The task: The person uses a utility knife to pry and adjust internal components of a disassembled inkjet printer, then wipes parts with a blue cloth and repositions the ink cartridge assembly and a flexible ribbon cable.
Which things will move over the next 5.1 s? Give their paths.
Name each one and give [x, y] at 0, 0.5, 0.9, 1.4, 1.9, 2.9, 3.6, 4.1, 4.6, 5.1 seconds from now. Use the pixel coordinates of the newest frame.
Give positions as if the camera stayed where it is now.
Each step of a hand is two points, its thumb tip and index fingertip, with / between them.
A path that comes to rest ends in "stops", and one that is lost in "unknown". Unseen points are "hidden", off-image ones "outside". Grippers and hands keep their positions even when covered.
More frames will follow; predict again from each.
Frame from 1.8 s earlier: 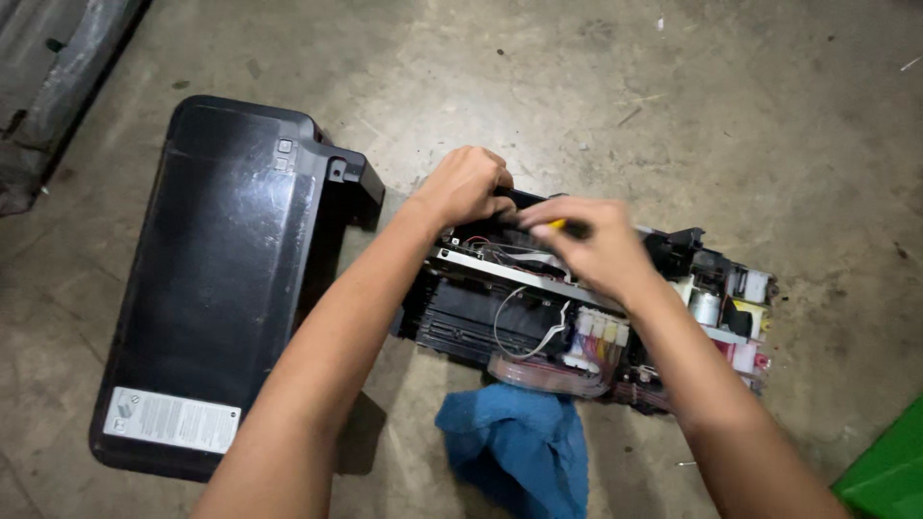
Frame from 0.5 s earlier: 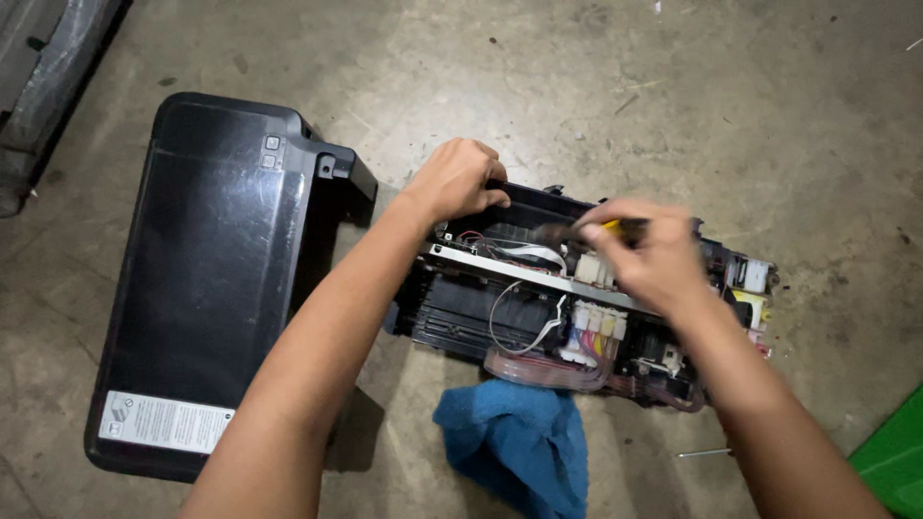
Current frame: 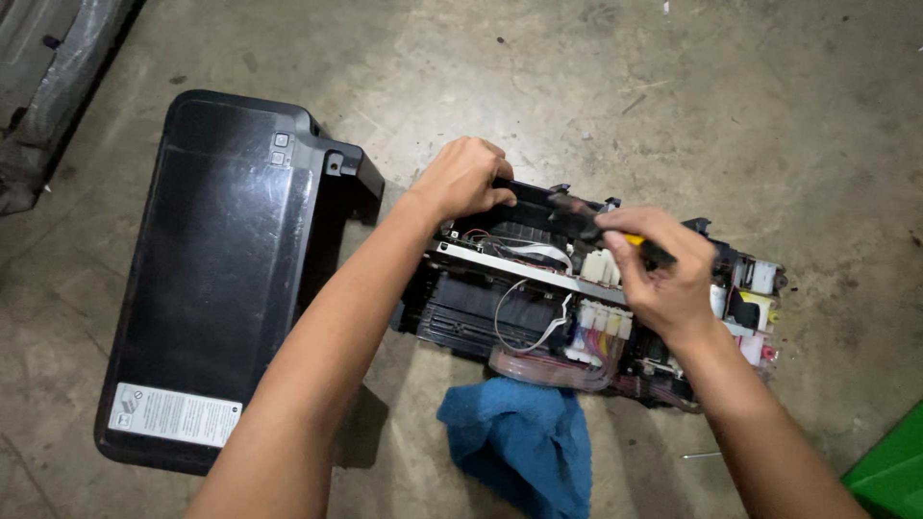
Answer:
yellow-handled paintbrush: [626, 236] [672, 167] [732, 91] [646, 229] [639, 228] [589, 235] [553, 225] [539, 230] [527, 222] [498, 238]
left hand: [510, 204]/[504, 183] [508, 201]/[503, 179] [508, 202]/[503, 182] [509, 202]/[502, 182] [507, 204]/[502, 184] [505, 201]/[502, 181] [510, 193]/[526, 173] [500, 193]/[515, 173] stops
right hand: [616, 231]/[612, 222] [669, 155]/[666, 155] [764, 70]/[749, 79] [634, 231]/[635, 225] [668, 221]/[649, 219] [601, 222]/[580, 225] [564, 224]/[553, 220] [553, 219]/[541, 213] [521, 243]/[518, 235] [486, 270]/[486, 255]

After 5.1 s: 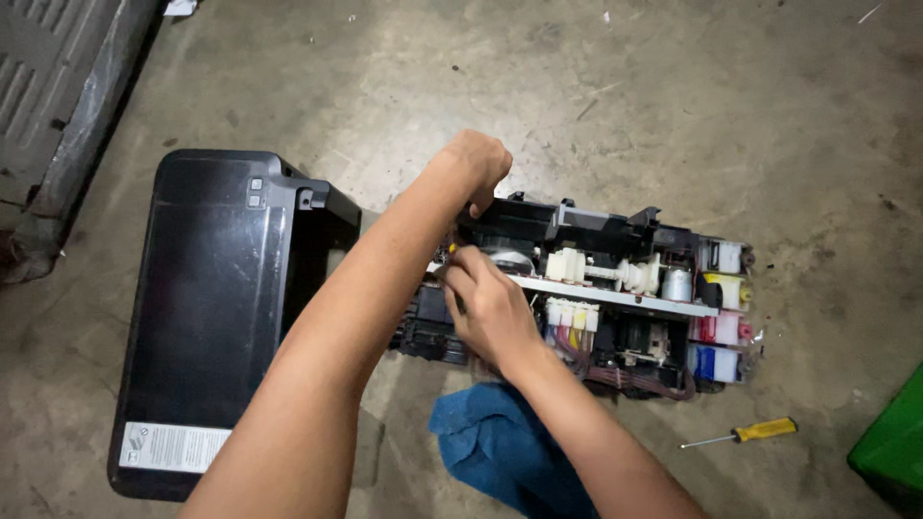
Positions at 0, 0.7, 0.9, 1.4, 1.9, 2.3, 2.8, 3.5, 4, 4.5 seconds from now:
yellow-handled paintbrush: [453, 252] [448, 255] [462, 234] [874, 314] [751, 485] [655, 455] [629, 270] [628, 232] [552, 192] [585, 137]
blue cloth: [498, 447] [498, 447] [498, 447] [498, 447] [539, 472] [584, 422] [279, 349] [227, 281] [371, 207] [396, 188]
left hand: [468, 211]/[479, 188] [470, 213]/[479, 192] [470, 214]/[476, 194] [474, 178]/[459, 173] [496, 457]/[490, 434] [550, 410]/[536, 367] [214, 319]/[195, 295] [147, 269]/[127, 226] [354, 176]/[341, 145] [398, 171]/[399, 136]
right hand: [447, 283]/[444, 269] [456, 307]/[437, 284] [459, 293]/[433, 270] outside/[916, 329] outside/[793, 505] [755, 485]/[717, 461] [684, 251]/[658, 253] [721, 231]/[663, 232] [619, 176]/[574, 192] [624, 138]/[614, 142]

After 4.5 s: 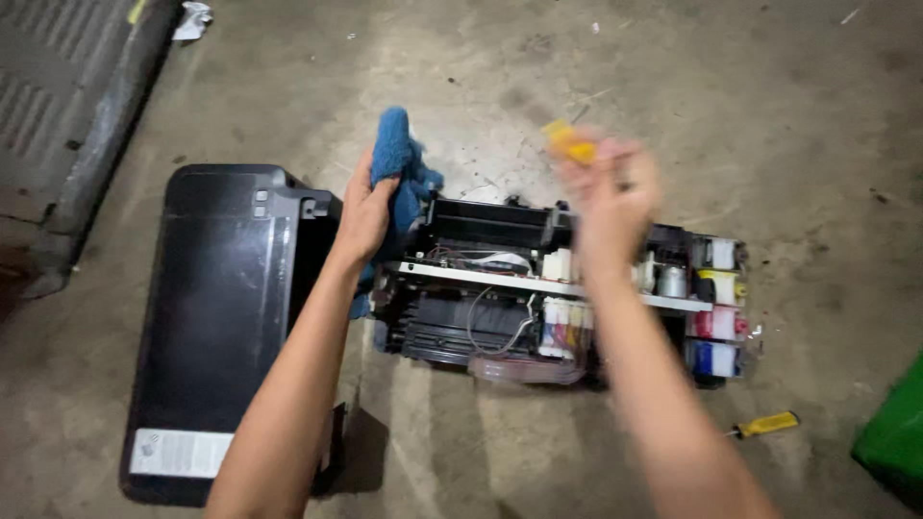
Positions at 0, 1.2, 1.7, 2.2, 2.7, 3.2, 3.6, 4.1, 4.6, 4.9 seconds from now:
yellow-handled paintbrush: [573, 144] [751, 200] [755, 212] [732, 231] [823, 220] [761, 204] outside [572, 462] [543, 444] [539, 448]
blue cloth: [399, 195] [463, 216] [451, 211] [442, 207] [408, 135] [445, 199] [255, 150] outside [463, 498] [452, 500]
left hand: [400, 179]/[401, 147] [536, 250]/[538, 209] [527, 231]/[536, 207] [499, 226]/[526, 200] [408, 116]/[410, 87] [461, 205]/[468, 200] [240, 164]/[243, 140] [419, 482]/[419, 491] [454, 414]/[444, 408] [442, 429]/[412, 416]
right hand: [607, 144]/[599, 148] [779, 195]/[787, 189] [782, 203]/[788, 198] [757, 214]/[761, 209] [872, 207]/[878, 211] [796, 185]/[806, 184] outside [612, 445]/[605, 440] [582, 426]/[577, 425] [579, 433]/[577, 432]

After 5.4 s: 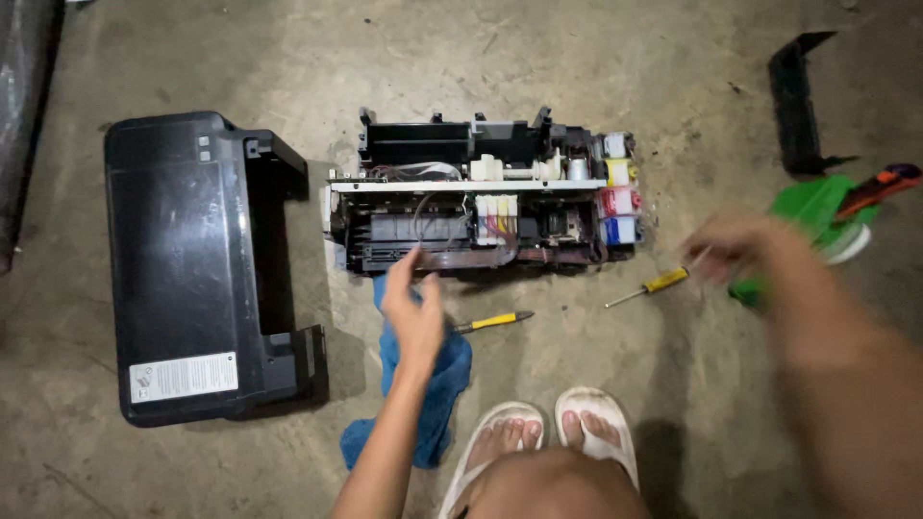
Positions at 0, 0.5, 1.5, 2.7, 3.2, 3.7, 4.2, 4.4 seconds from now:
ink cartridge carriage: [496, 221] [493, 218] [494, 225] [547, 222] [545, 223] [560, 222] stops
left hand: [429, 280]/[416, 250] [467, 227]/[449, 193] [466, 223]/[460, 206] [521, 213]/[510, 202] [526, 214]/[511, 202] [535, 215]/[525, 204] stops
right hand: [682, 251]/[687, 263] [569, 219]/[555, 206] [551, 207]/[531, 211] [635, 204]/[598, 206] [629, 204]/[599, 218] [616, 194]/[595, 209] [624, 196]/[603, 215] [621, 195]/[601, 213]

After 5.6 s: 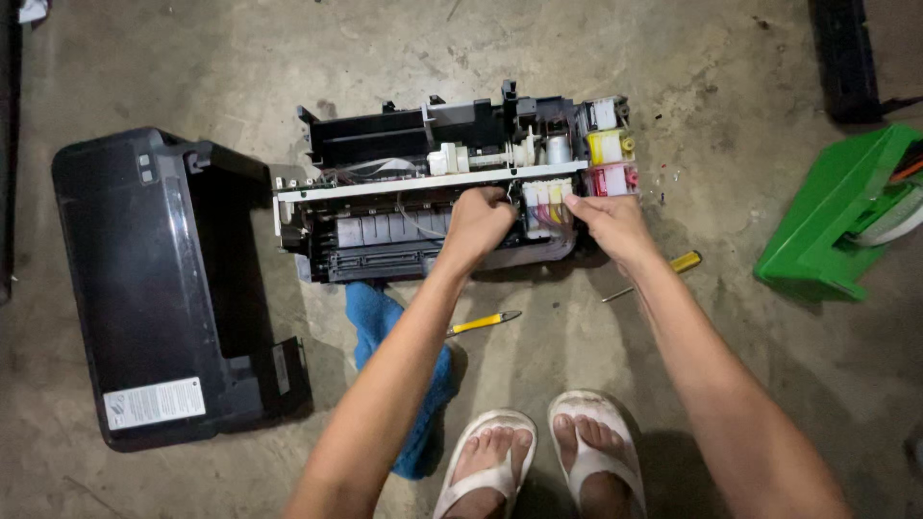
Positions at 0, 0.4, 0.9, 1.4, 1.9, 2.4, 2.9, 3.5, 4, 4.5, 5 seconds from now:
flexible ink tube ribbon: [526, 254] [526, 254] [526, 254] [526, 254] [535, 258] [540, 269] stops
left hand: [507, 209]/[505, 195] [488, 209]/[490, 212] [515, 205]/[512, 214] [525, 211]/[520, 213] [531, 310]/[535, 285] [553, 297]/[549, 273] [545, 294]/[545, 268] [537, 277]/[538, 275] [537, 280]/[542, 263] [539, 274]/[540, 270] [535, 294]/[545, 258]
right hand: [570, 201]/[568, 206] [562, 199]/[564, 206] [575, 196]/[575, 192] [584, 190]/[578, 193] [586, 265]/[592, 255] [582, 266]/[585, 259] [583, 269]/[583, 262] [582, 273]/[585, 264] [579, 269]/[585, 263] [595, 265]/[596, 263] [610, 276]/[595, 263]

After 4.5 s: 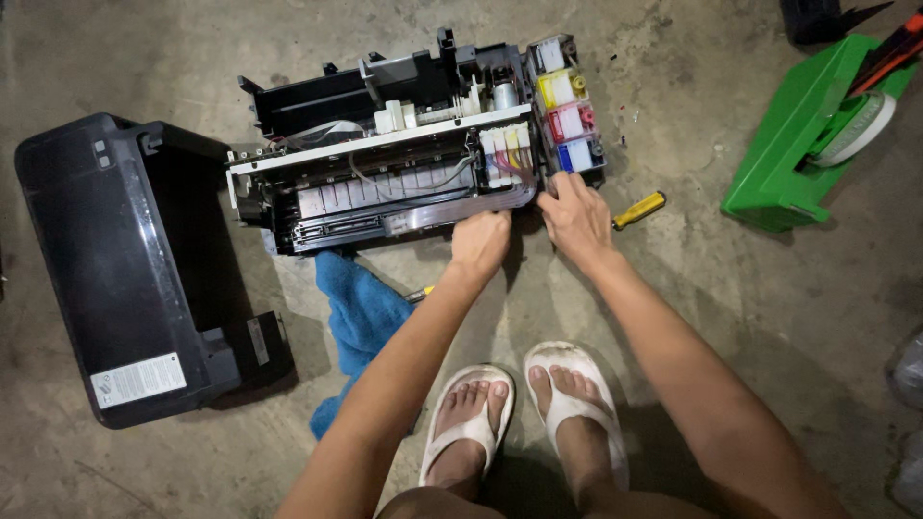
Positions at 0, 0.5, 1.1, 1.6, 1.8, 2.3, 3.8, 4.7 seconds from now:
flexible ink tube ribbon: [470, 206] [471, 206] [468, 205] [474, 201] [473, 199] [458, 199] [469, 194] [468, 186]
left hand: [498, 225]/[500, 222] [495, 246]/[502, 208] [498, 254]/[498, 208] [480, 256]/[482, 218] [455, 259]/[458, 212] [454, 263]/[462, 208] [462, 209]/[463, 205] [464, 212]/[470, 203]
right hand: [546, 208]/[546, 204] [562, 217]/[545, 205] [559, 204]/[552, 200] [526, 226]/[524, 216] [498, 235]/[494, 214] [497, 235]/[485, 203] [509, 207]/[506, 213] [510, 191]/[503, 200]

